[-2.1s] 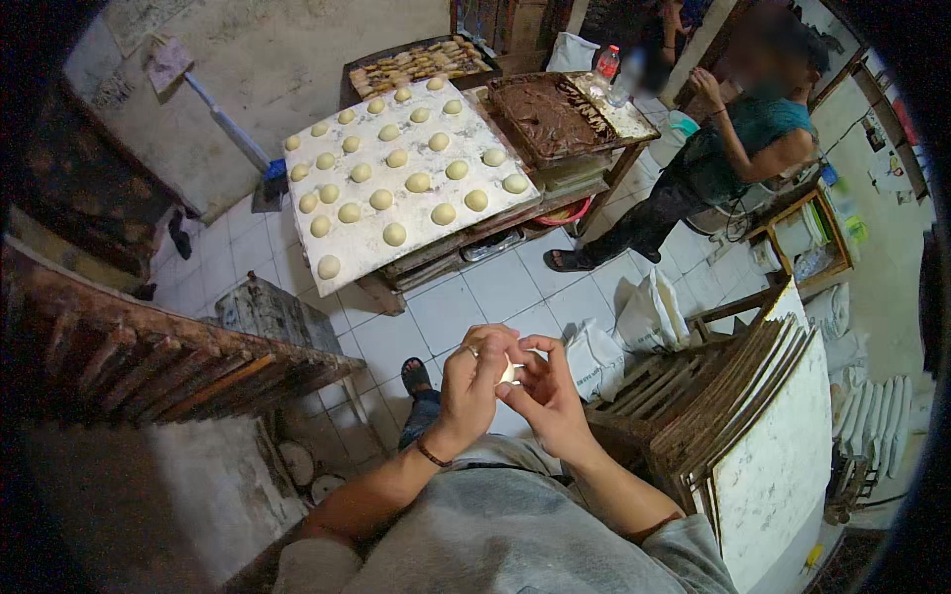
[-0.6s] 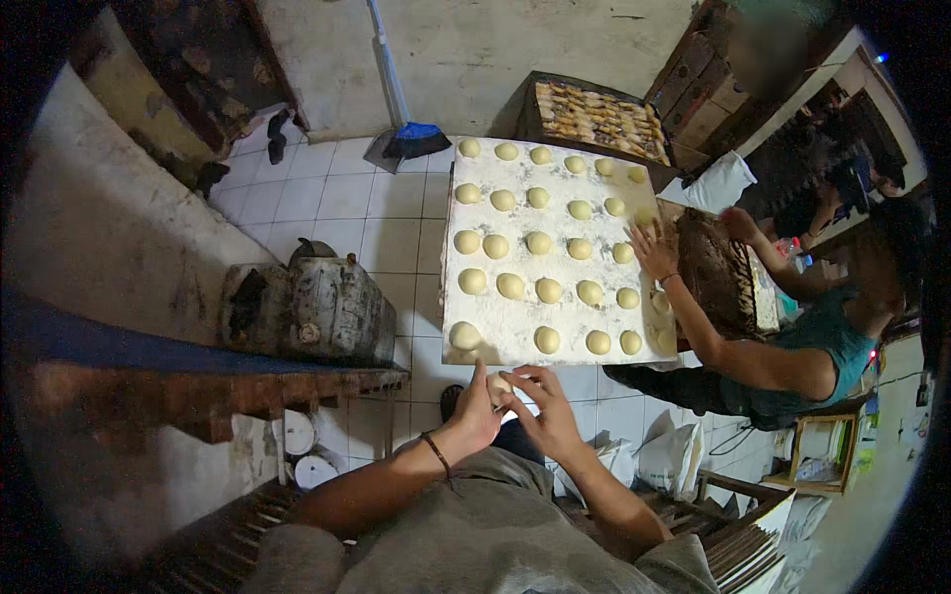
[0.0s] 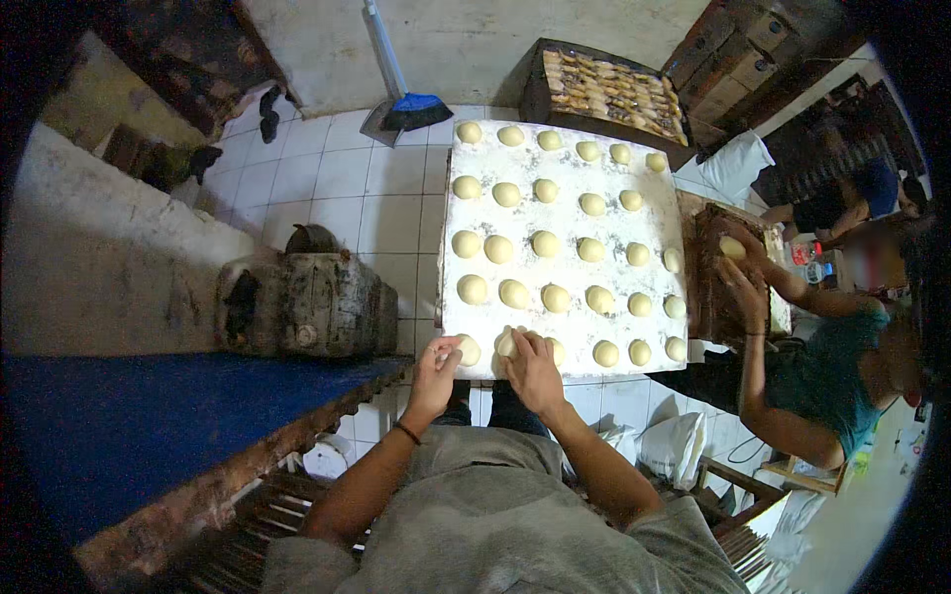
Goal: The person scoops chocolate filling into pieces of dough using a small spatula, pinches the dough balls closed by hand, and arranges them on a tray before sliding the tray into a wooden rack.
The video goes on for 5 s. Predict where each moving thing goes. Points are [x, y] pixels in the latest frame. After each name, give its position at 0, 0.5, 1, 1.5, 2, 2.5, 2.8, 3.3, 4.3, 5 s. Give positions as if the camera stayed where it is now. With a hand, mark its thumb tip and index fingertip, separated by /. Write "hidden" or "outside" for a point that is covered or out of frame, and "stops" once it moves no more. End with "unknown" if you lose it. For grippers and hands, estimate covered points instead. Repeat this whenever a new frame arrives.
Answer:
pale dough ball: [473, 290] [473, 289] [546, 410] [591, 528] [614, 579] [619, 565] [613, 548] [582, 505] [583, 463] [601, 476]
left hand: [454, 351]/[455, 343] [477, 291]/[478, 275] [553, 406]/[563, 401] [597, 536]/[601, 519] [617, 588]/[620, 569] [621, 567]/[617, 555] [613, 553]/[615, 537] [580, 503]/[588, 485] [580, 486]/[591, 466] [614, 485]/[606, 471]
right hand: [503, 366]/[511, 328] [501, 363]/[516, 323] [578, 414]/[585, 389] [587, 525]/[586, 517] [612, 583]/[612, 576] [631, 573]/[633, 555] [619, 549]/[619, 542] [594, 502]/[594, 489] [585, 476]/[583, 467] [610, 489]/[606, 483]

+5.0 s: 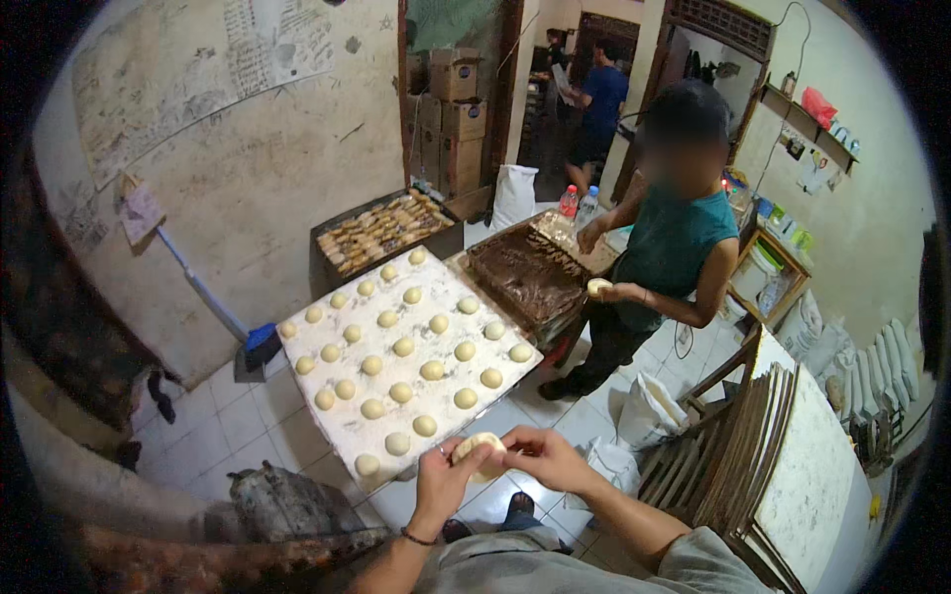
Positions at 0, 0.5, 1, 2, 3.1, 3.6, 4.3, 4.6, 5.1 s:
pale dough ball: [478, 453] [490, 454] [471, 479] [477, 426] [466, 373] [482, 316] [533, 269] [528, 287] [503, 310]
small chocolate-covered spatula: hidden hidden hidden hidden [527, 299] [528, 285] [549, 270] [546, 281] [552, 307]
left hand: [483, 448]/[479, 448] [479, 454]/[479, 439] [493, 482]/[492, 468] [497, 441]/[487, 421] [492, 368]/[466, 368] [503, 319]/[483, 312] [550, 280]/[547, 272] [542, 300]/[542, 291] [524, 313]/[514, 309]
right hand: [497, 457]/[496, 457] [502, 449]/[500, 443] [480, 476]/[481, 450] [513, 452]/[483, 426] [531, 305]/[532, 304] [541, 283]/[535, 288] [575, 271]/[566, 262] [580, 276]/[566, 268] [557, 313]/[560, 309]

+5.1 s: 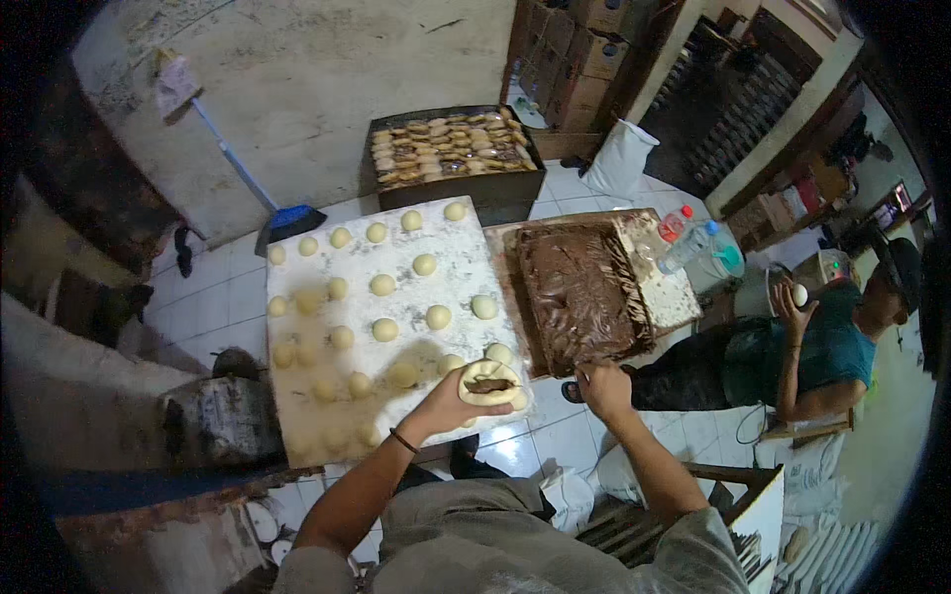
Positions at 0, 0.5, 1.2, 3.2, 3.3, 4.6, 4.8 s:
pale dough ball: [489, 385] [398, 483] [291, 563] outside outside outside outside
left hand: [509, 411]/[507, 384] [416, 523]/[423, 481] [313, 589]/[314, 553] outside outside outside outside
right hand: [578, 376]/[584, 370] [427, 501]/[421, 480] [301, 582]/[285, 564] outside outside outside outside

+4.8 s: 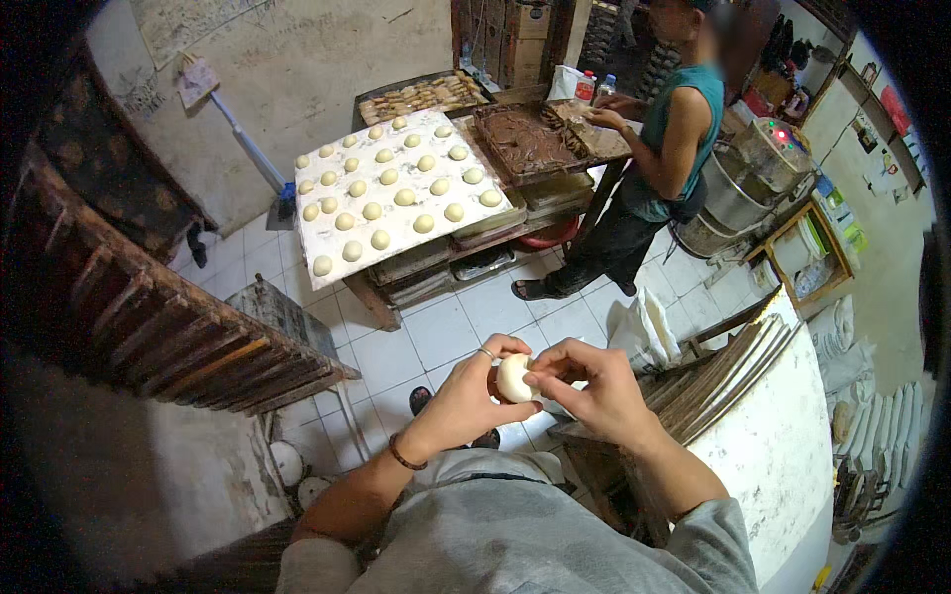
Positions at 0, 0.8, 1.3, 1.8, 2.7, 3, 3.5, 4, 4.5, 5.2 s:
pale dough ball: [516, 377] [529, 376] [528, 391] [531, 373] [516, 378] [517, 368] [536, 376] [532, 358] [473, 345] [346, 285]
left hand: [537, 409]/[528, 356] [545, 394]/[533, 357] [544, 424]/[541, 384] [541, 389]/[535, 341] [533, 356]/[540, 367] [544, 364]/[556, 350] [512, 336]/[548, 353] [470, 323]/[514, 300] [447, 323]/[470, 321] [326, 271]/[347, 273]
right hand: [533, 385]/[528, 373] [538, 386]/[537, 366] [547, 398]/[539, 382] [545, 386]/[543, 361] [547, 394]/[553, 353] [532, 397]/[535, 359] [529, 408]/[540, 349] [529, 382]/[537, 344] [484, 357]/[472, 337] [349, 276]/[349, 267]

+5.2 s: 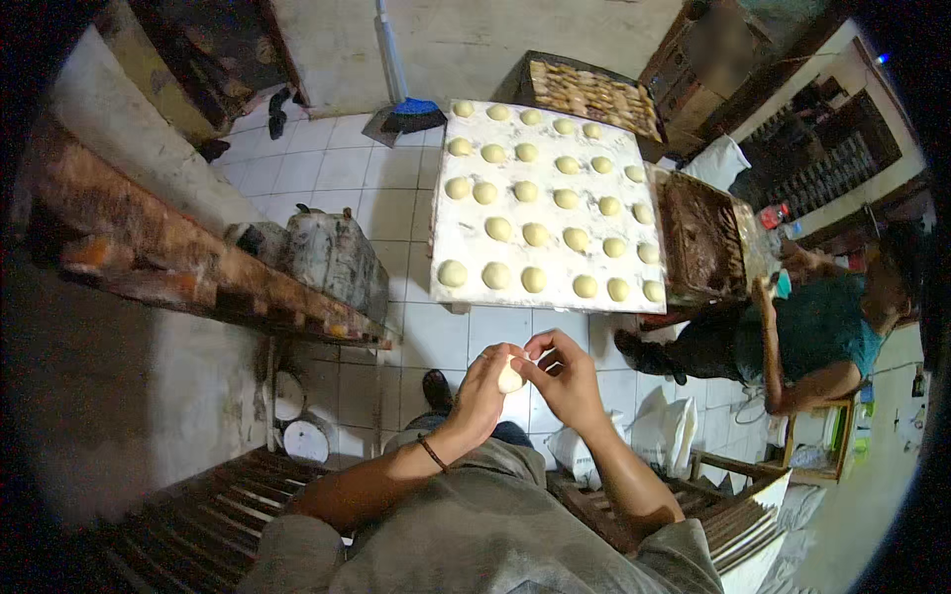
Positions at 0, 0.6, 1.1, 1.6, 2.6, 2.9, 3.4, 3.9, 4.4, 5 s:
pale dough ball: [510, 374] [453, 228] stops
pale dough ball: [498, 229] [498, 229] [490, 226] [503, 237] [557, 456] [571, 514] [589, 545] [601, 473] [599, 400] [623, 320]
left hand: [495, 348]/[514, 355] [409, 262]/[419, 262] [444, 261]/[440, 252] [482, 219]/[494, 223] [556, 469]/[558, 452] [576, 528]/[580, 511] [598, 552]/[598, 539] [612, 473]/[606, 460] [604, 402]/[611, 381] [656, 337]/[646, 315]
right hand: [520, 367]/[523, 354] [451, 240]/[460, 225] [468, 229]/[463, 202] [516, 230]/[516, 212] [565, 462]/[563, 459] [580, 525]/[578, 517] [612, 554]/[611, 540] [622, 492]/[621, 479] [653, 393]/[652, 382] [692, 309]/[697, 295]

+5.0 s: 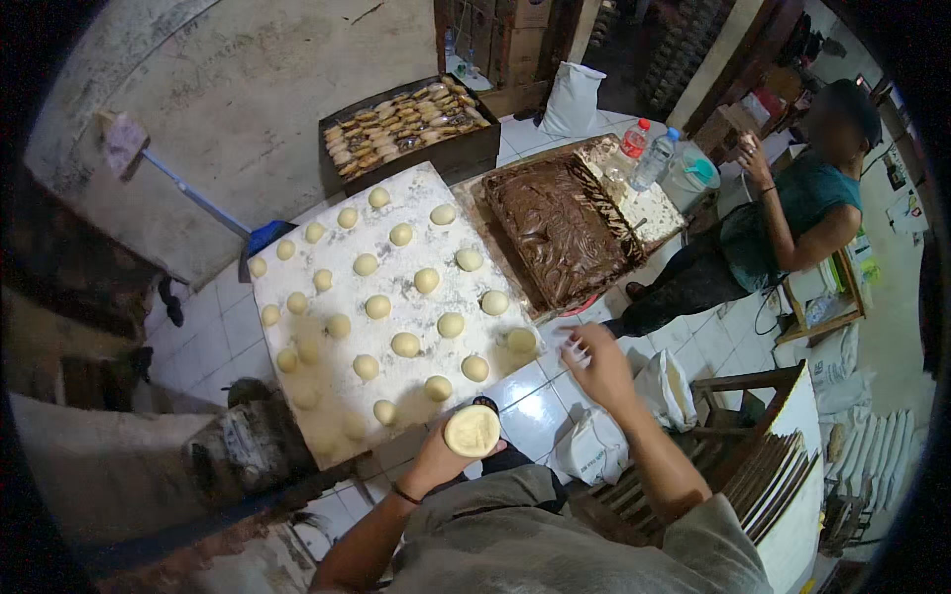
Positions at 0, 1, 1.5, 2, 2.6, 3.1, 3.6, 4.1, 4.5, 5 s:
pale dough ball: [471, 431] [448, 345] [541, 250] [559, 285] [482, 347] [386, 508] [350, 566] [359, 569] [354, 577] outside
small chocolate-covered spatula: hidden [542, 254] [606, 242] [581, 289] [549, 313] hidden hidden hidden hidden hidden
left hand: [505, 446]/[489, 421] [475, 352]/[451, 327] [564, 273]/[546, 244] [581, 313]/[578, 286] [509, 357]/[501, 328] [414, 538]/[406, 498] outside/[355, 546] [388, 593]/[363, 554] outside/[361, 570] outside/[378, 592]
right hand: [559, 365]/[560, 343] [549, 255]/[543, 256] [624, 241]/[615, 248] [624, 306]/[611, 290] [566, 327]/[563, 303] [418, 515]/[411, 503] [366, 573]/[361, 561] [371, 591]/[368, 580] outside/[356, 581] outside

